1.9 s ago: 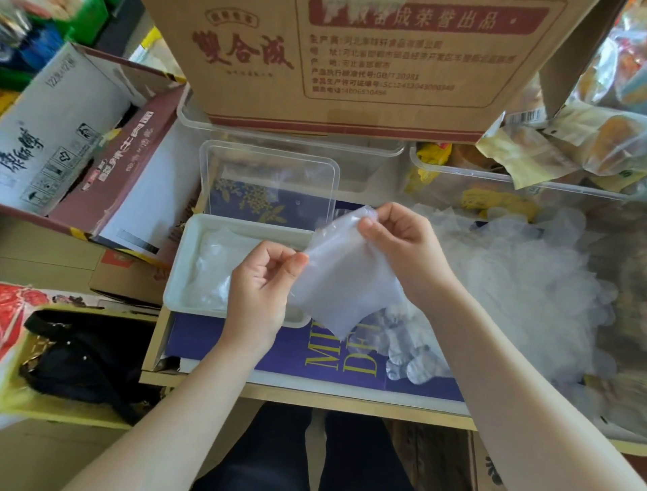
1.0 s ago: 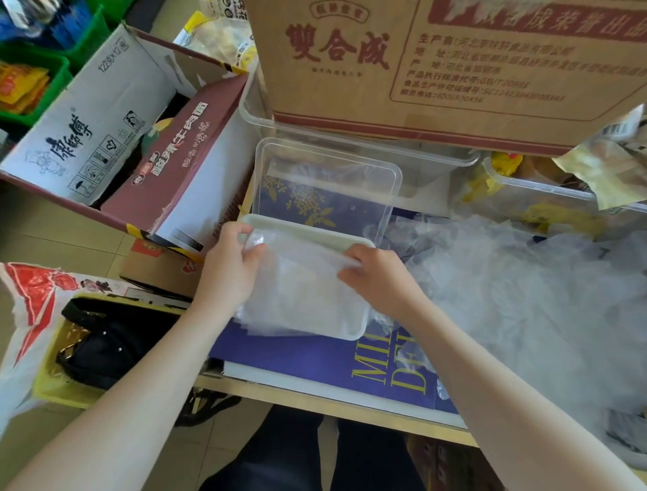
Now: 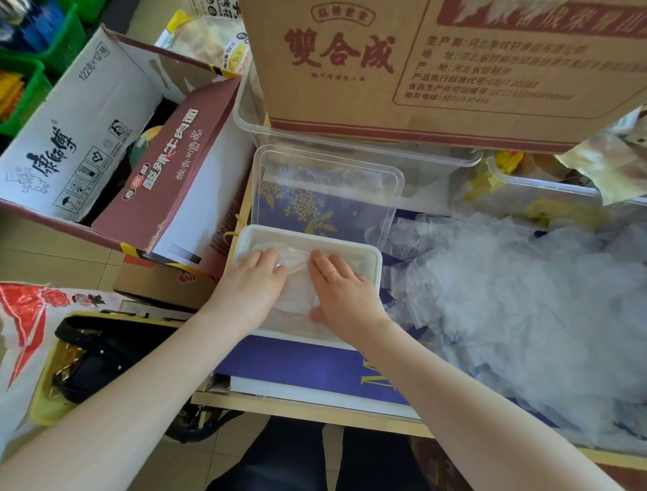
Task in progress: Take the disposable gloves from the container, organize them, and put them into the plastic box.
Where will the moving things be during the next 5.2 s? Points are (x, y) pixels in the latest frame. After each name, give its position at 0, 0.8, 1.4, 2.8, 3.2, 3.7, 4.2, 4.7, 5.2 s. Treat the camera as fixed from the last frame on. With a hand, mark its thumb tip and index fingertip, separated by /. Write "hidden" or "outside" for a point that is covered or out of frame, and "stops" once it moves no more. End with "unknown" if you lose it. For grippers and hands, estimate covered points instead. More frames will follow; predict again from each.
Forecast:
clear disposable glove: hidden hidden (534, 312) (563, 330) (578, 424) (505, 391) (445, 351) (464, 334) (482, 333)
left hand: (255, 308)/(272, 281) (391, 309)/(394, 306) (522, 322)/(502, 272) (508, 323)/(504, 335) (646, 417)/(554, 289) (509, 338)/(500, 342) (462, 303)/(441, 317) (461, 278)/(468, 289) (477, 276)/(495, 289)
right hand: (312, 307)/(311, 255) (468, 304)/(504, 272) (558, 304)/(557, 310) (636, 360)/(617, 339) (568, 380)/(563, 387) (533, 335)/(541, 342) (504, 312)/(532, 275) (518, 306)/(530, 308) (537, 312)/(540, 300)

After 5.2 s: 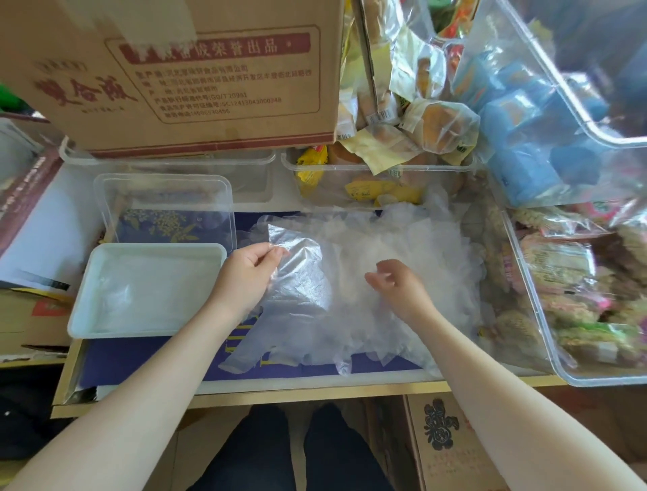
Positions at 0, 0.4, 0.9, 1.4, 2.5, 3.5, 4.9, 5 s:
clear disposable glove: (291, 292) (262, 310) (270, 265) (292, 219) (384, 267) (208, 303) (227, 226) (238, 224)
clear disposable glove: hidden (352, 270) (385, 231) (426, 219) (397, 261) hidden hidden hidden
clear disposable glove: hidden hidden hidden hidden hidden hidden (354, 252) (363, 227)
left hand: (279, 246)/(292, 253) (239, 254)/(236, 271) (250, 230)/(267, 234) (286, 178)/(315, 177) (381, 227)/(357, 231) (197, 244)/(196, 251) (186, 170)/(205, 199) (209, 179)/(230, 199)
right hand: (366, 273)/(378, 264) (338, 281)/(350, 285) (394, 217)/(408, 210) (473, 187)/(481, 204) (429, 199)/(453, 212) (331, 296)/(350, 266) (401, 232)/(402, 233) (426, 218)/(421, 214)

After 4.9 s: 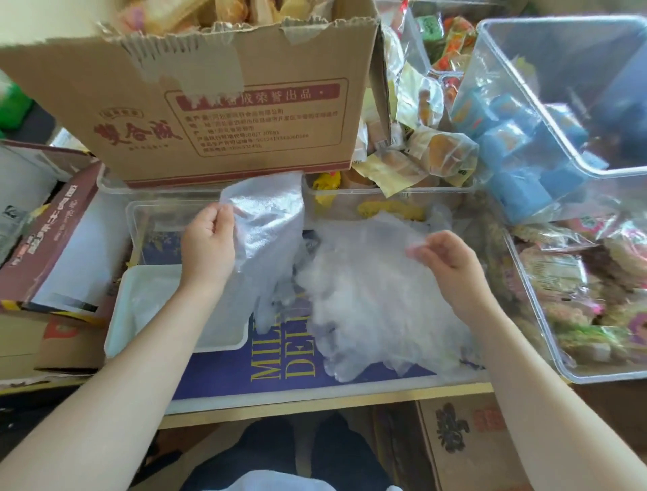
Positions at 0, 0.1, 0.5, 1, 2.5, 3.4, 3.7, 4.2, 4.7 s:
clear disposable glove: (261, 248) (271, 247) (326, 248) (383, 322) (329, 306) (255, 299) (265, 286) (248, 282) (243, 284)
clear disposable glove: (374, 268) (383, 246) (400, 309) (397, 321) hidden hidden hidden hidden hidden
clear disposable glove: hidden hidden hidden hidden hidden hidden hidden (319, 319) (337, 296)
left hand: (227, 200)/(239, 225) (246, 207)/(265, 224) (319, 205)/(341, 224) (381, 260)/(397, 269) (291, 261)/(297, 270) (243, 235)/(230, 260) (255, 227)/(249, 245) (236, 220)/(240, 233) (228, 222)/(236, 234)
right hand: (415, 249)/(417, 251) (439, 237)/(437, 234) (419, 264)/(427, 273) (419, 249)/(430, 261) (340, 294)/(341, 288) (369, 318)/(366, 310) (338, 354)/(341, 352) (301, 378)/(301, 321) (355, 277)/(335, 283)

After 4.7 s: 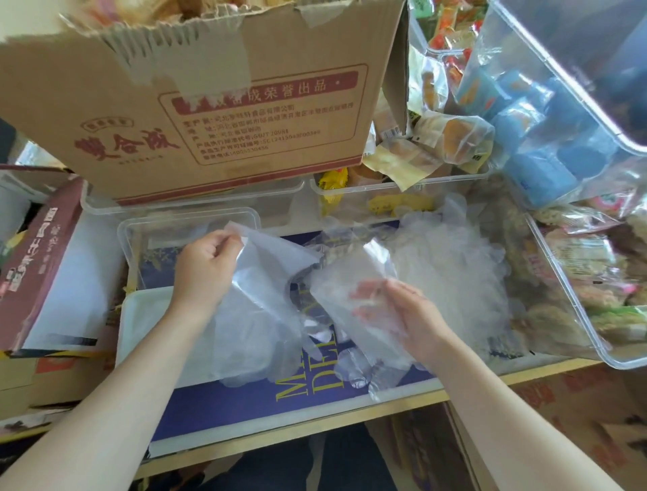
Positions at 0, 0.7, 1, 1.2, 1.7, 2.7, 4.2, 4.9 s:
clear disposable glove: (261, 302) (282, 308) (294, 295) (322, 291) (327, 264) (378, 305) (383, 311) (371, 290)
clear disposable glove: (364, 304) (396, 315) (414, 293) (436, 299) (479, 306) (396, 304) hidden hidden
left hand: (237, 235)/(247, 248) (258, 237)/(246, 269) (273, 230)/(275, 259) (309, 225)/(305, 263) (306, 189)/(312, 231) (373, 226)/(384, 247) (397, 317)/(385, 328) (369, 267)/(349, 269)
right hand: (381, 281)/(360, 290) (410, 288)/(422, 298) (441, 258)/(445, 260) (451, 268)/(456, 271) (526, 238)/(480, 263) (400, 243)/(396, 240) (399, 241)/(404, 239) (386, 239)/(389, 239)

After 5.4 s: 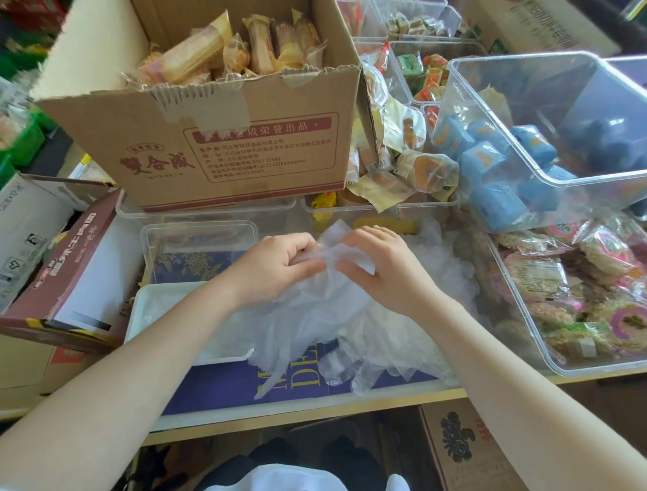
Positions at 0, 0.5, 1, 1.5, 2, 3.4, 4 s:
clear disposable glove: (308, 304) (310, 306) (319, 286) (325, 281) (328, 260) (313, 273) (311, 293)
left hand: (329, 262)/(318, 266) (310, 253)/(301, 259) (295, 258)/(290, 261) (299, 229)/(301, 239) (271, 240)/(305, 248) (298, 248)/(297, 225) (299, 254)/(294, 220)
right hand: (334, 260)/(340, 252) (376, 246)/(358, 238) (345, 285)/(340, 289) (356, 251)/(346, 272) (362, 252)/(363, 266) (353, 268)/(346, 262) (320, 282)/(340, 283)

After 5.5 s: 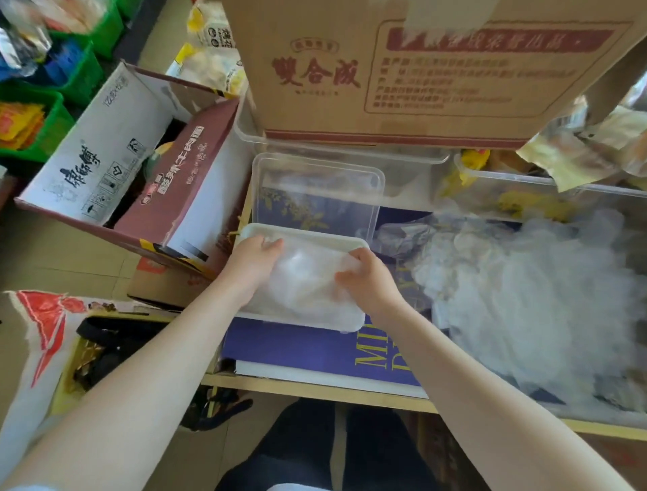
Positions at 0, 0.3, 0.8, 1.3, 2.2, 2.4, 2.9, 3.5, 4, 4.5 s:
clear disposable glove: (303, 275) (305, 272) (307, 276) (310, 275) (318, 281) (311, 262) (321, 287) (317, 282) (306, 283) (319, 286)
left hand: (280, 233)/(276, 238) (276, 264)/(265, 229) (274, 295)/(289, 262) (294, 248)/(274, 202) (320, 237)/(318, 246) (297, 213)/(292, 174) (322, 231)/(323, 228) (284, 252)/(266, 236) (304, 299)/(286, 262) (290, 306)/(296, 242)
right hand: (339, 272)/(344, 254) (345, 269)/(339, 253) (352, 273)/(347, 249) (357, 257)/(348, 254) (325, 254)/(334, 244) (333, 228)/(350, 244) (322, 240)/(344, 254) (359, 265)/(353, 252) (326, 300)/(330, 259) (354, 310)/(356, 282)

